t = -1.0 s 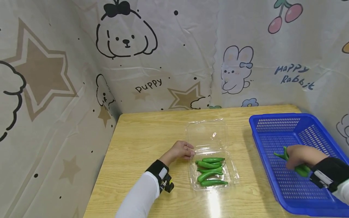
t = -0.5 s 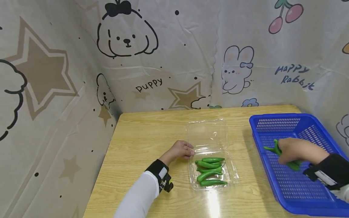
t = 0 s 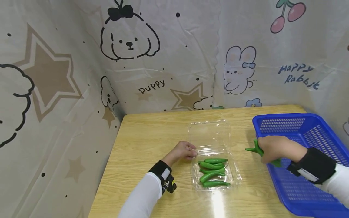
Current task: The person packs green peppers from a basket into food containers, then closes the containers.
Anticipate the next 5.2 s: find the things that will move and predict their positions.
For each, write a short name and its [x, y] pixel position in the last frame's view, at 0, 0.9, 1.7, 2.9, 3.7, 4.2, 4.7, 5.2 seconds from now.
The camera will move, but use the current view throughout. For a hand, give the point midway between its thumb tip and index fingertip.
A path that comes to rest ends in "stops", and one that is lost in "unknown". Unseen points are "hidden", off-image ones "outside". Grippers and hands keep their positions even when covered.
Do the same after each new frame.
bunch of green peppers: [264, 153] [214, 165] [211, 177] [212, 175] [212, 175] [212, 175] [212, 175] hidden
left hand: [191, 150] [193, 149] [193, 150] [192, 149] [190, 147] [188, 145] [185, 147] [182, 161]
right hand: [257, 156] [215, 164] [211, 175] [234, 136] [225, 131] [229, 146] [229, 163] [232, 170]

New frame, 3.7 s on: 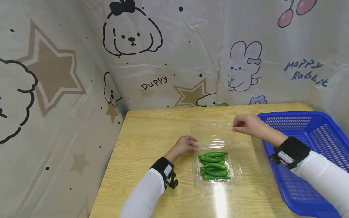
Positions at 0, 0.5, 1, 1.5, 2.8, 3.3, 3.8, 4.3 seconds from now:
clear plastic clamshell container: [216, 157] [214, 160] [213, 163] [212, 163] [211, 162] stops
left hand: [193, 144] [190, 142] [187, 145] [184, 158] [185, 168] [185, 169] [186, 171] [186, 171]
right hand: [228, 128] [231, 144] [231, 162] [234, 169] [229, 176] [226, 174] [228, 168] [226, 171]

